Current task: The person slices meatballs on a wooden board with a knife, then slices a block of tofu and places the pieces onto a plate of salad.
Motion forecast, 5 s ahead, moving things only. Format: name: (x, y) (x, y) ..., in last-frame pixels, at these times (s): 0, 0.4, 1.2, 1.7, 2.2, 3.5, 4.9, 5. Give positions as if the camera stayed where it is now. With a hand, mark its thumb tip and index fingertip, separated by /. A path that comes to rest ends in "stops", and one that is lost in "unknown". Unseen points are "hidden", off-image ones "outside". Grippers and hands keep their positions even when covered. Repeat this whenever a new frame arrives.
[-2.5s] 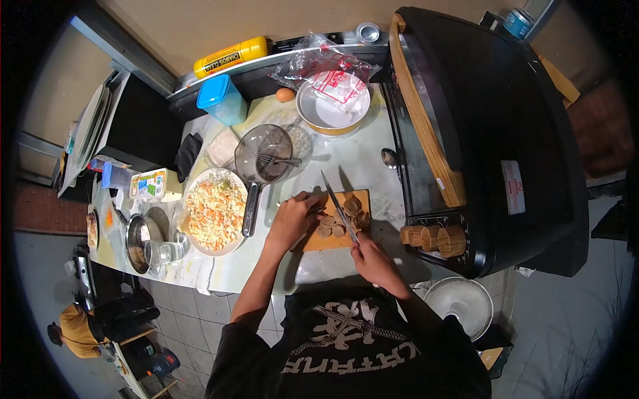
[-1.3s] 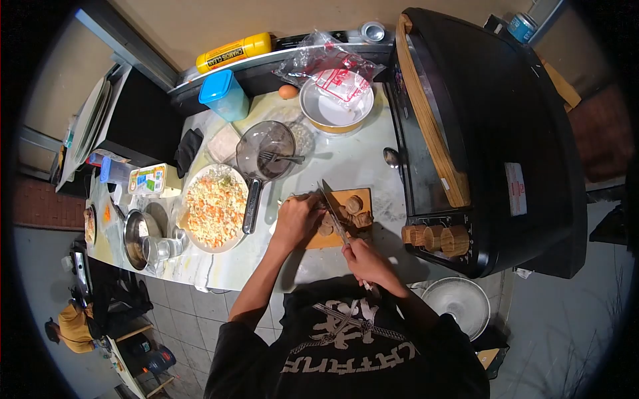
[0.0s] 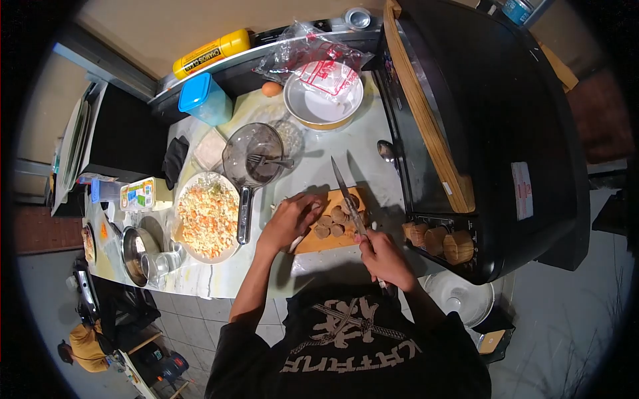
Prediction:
kitchen knife: (352, 207) (358, 206) (368, 208) (368, 207) (364, 210) (372, 206) (364, 198) (364, 198)
brown meatball piece: (318, 206) (325, 201) (328, 201) (329, 200) (325, 202) (320, 206) stops
left hand: (318, 211)/(318, 201) (326, 207)/(327, 198) (323, 213)/(329, 199) (324, 218)/(331, 202) (323, 214)/(330, 203) (327, 220)/(325, 204) (319, 213)/(318, 196) (319, 212)/(320, 195)
right hand: (362, 242)/(359, 243) (368, 241)/(361, 242) (375, 241)/(370, 242) (376, 243)/(370, 242) (373, 245)/(367, 244) (374, 234)/(372, 231) (351, 228)/(363, 214) (352, 227)/(364, 216)

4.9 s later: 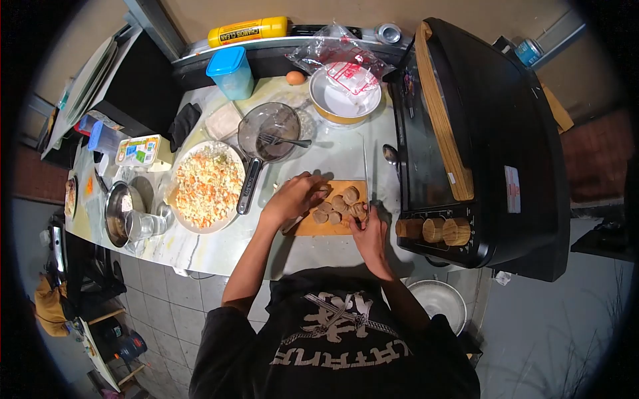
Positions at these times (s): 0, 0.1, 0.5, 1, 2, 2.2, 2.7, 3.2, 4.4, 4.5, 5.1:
kitchen knife: (366, 192) (366, 191) (368, 189) (370, 189) (374, 188) (370, 190) (374, 189) (369, 188) (309, 214) (308, 214) (299, 221)
brown meatball piece: (323, 193) (323, 192) (324, 192) (330, 185) (338, 189) stops
left hand: (324, 195)/(326, 180) (323, 195)/(327, 180) (323, 198)/(327, 181) (326, 191)/(336, 176) (324, 191)/(344, 174) (312, 190)/(330, 173) (288, 206)/(288, 199) (294, 231)/(281, 199) (298, 238)/(281, 209) (296, 237)/(282, 208) (297, 237)/(285, 212)
right hand: (350, 217)/(363, 207) (350, 217)/(363, 208) (355, 215)/(363, 210) (356, 211)/(362, 212) (356, 210)/(361, 213) (355, 211)/(361, 214) (357, 208)/(363, 206) (356, 208)/(360, 207) (324, 239)/(329, 234) (322, 240)/(326, 235) (319, 245)/(322, 241)

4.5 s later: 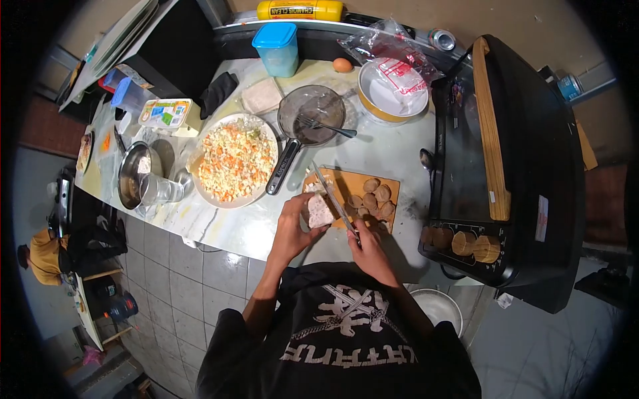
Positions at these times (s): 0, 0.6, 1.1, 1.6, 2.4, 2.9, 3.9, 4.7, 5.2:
kitchen knife: (338, 205) (328, 211) (324, 205) (322, 203) (325, 206) (323, 205) (342, 200) stops
left hand: (322, 227)/(314, 195) (323, 227)/(316, 200) (325, 227)/(318, 205) (324, 226)/(321, 204) (325, 226)/(322, 204) (325, 226)/(322, 204) (327, 218)/(309, 196) (312, 222)/(313, 199) (327, 226)/(320, 207)

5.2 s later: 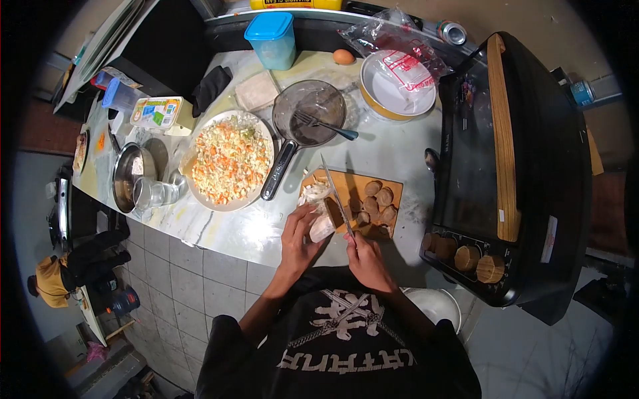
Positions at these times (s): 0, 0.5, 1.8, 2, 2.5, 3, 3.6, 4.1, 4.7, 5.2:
kitchen knife: (339, 203) (338, 205) (341, 198) (340, 194) (335, 199) (337, 197) (330, 209) (319, 208) stops
block of tofu: (323, 222) (322, 224) (320, 218) (315, 214) (312, 209) (311, 203) (310, 212) stops
left hand: (325, 232)/(318, 213) (325, 232)/(317, 207) (327, 229)/(309, 199) (320, 226)/(311, 200) (317, 221)/(313, 200) (314, 212)/(301, 195) (309, 206)/(301, 202) (312, 212)/(299, 200) stops
right hand: (349, 242)/(348, 239) (350, 244)/(348, 239) (347, 232)/(345, 228) (347, 227)/(344, 226) (345, 230)/(343, 229) (344, 232)/(343, 230) (342, 242)/(343, 238) (337, 238)/(338, 234) (335, 240)/(337, 232) (334, 242)/(334, 229)

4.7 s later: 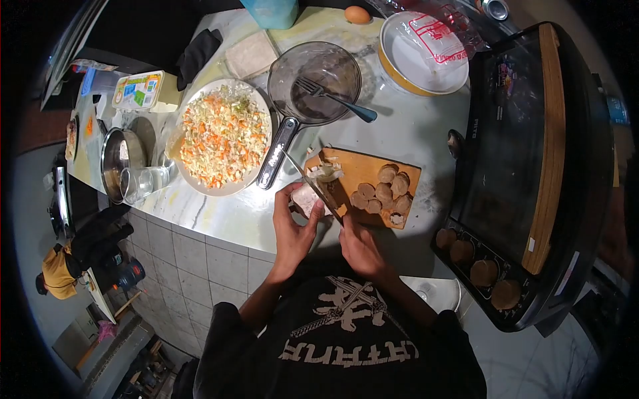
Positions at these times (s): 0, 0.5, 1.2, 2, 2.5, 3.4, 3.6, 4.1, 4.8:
kitchen knife: (319, 194) (320, 192) (319, 192) (320, 191) (337, 192) (334, 201) (332, 201) (331, 200) (325, 199)
left hand: (320, 201)/(302, 187) (319, 202)/(303, 187) (320, 199)/(301, 187) (319, 200)/(300, 185) (319, 206)/(301, 186) (324, 216)/(322, 201) (324, 215)/(322, 201) (321, 214)/(323, 202) (319, 218)/(321, 205)
right hand: (342, 230)/(344, 221) (340, 231)/(341, 216) (336, 227)/(343, 215) (339, 224)/(345, 218) (353, 231)/(354, 229) (348, 238)/(352, 228) (348, 237)/(351, 227) (347, 238)/(350, 228) (345, 243)/(349, 233)

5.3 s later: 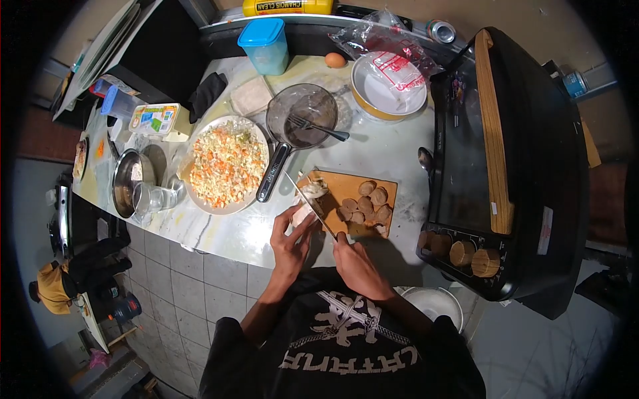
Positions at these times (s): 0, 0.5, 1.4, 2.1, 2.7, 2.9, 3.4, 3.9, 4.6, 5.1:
kitchen knife: (316, 212) (324, 223) (316, 218) (315, 210) (322, 213) (325, 220) (317, 216) stops
left hand: (311, 228)/(313, 213) (310, 239)/(320, 221) (314, 226)/(302, 208) (315, 222)/(303, 206) (312, 216)/(304, 205) stops
right hand: (335, 247)/(339, 243) (345, 259)/(348, 254) (338, 252)/(344, 252) (337, 246)/(342, 239) (338, 241)/(342, 233) (341, 245)/(345, 239) (339, 249)/(340, 242) (342, 252)/(341, 239) (336, 245)/(345, 243) (335, 242)/(344, 239)

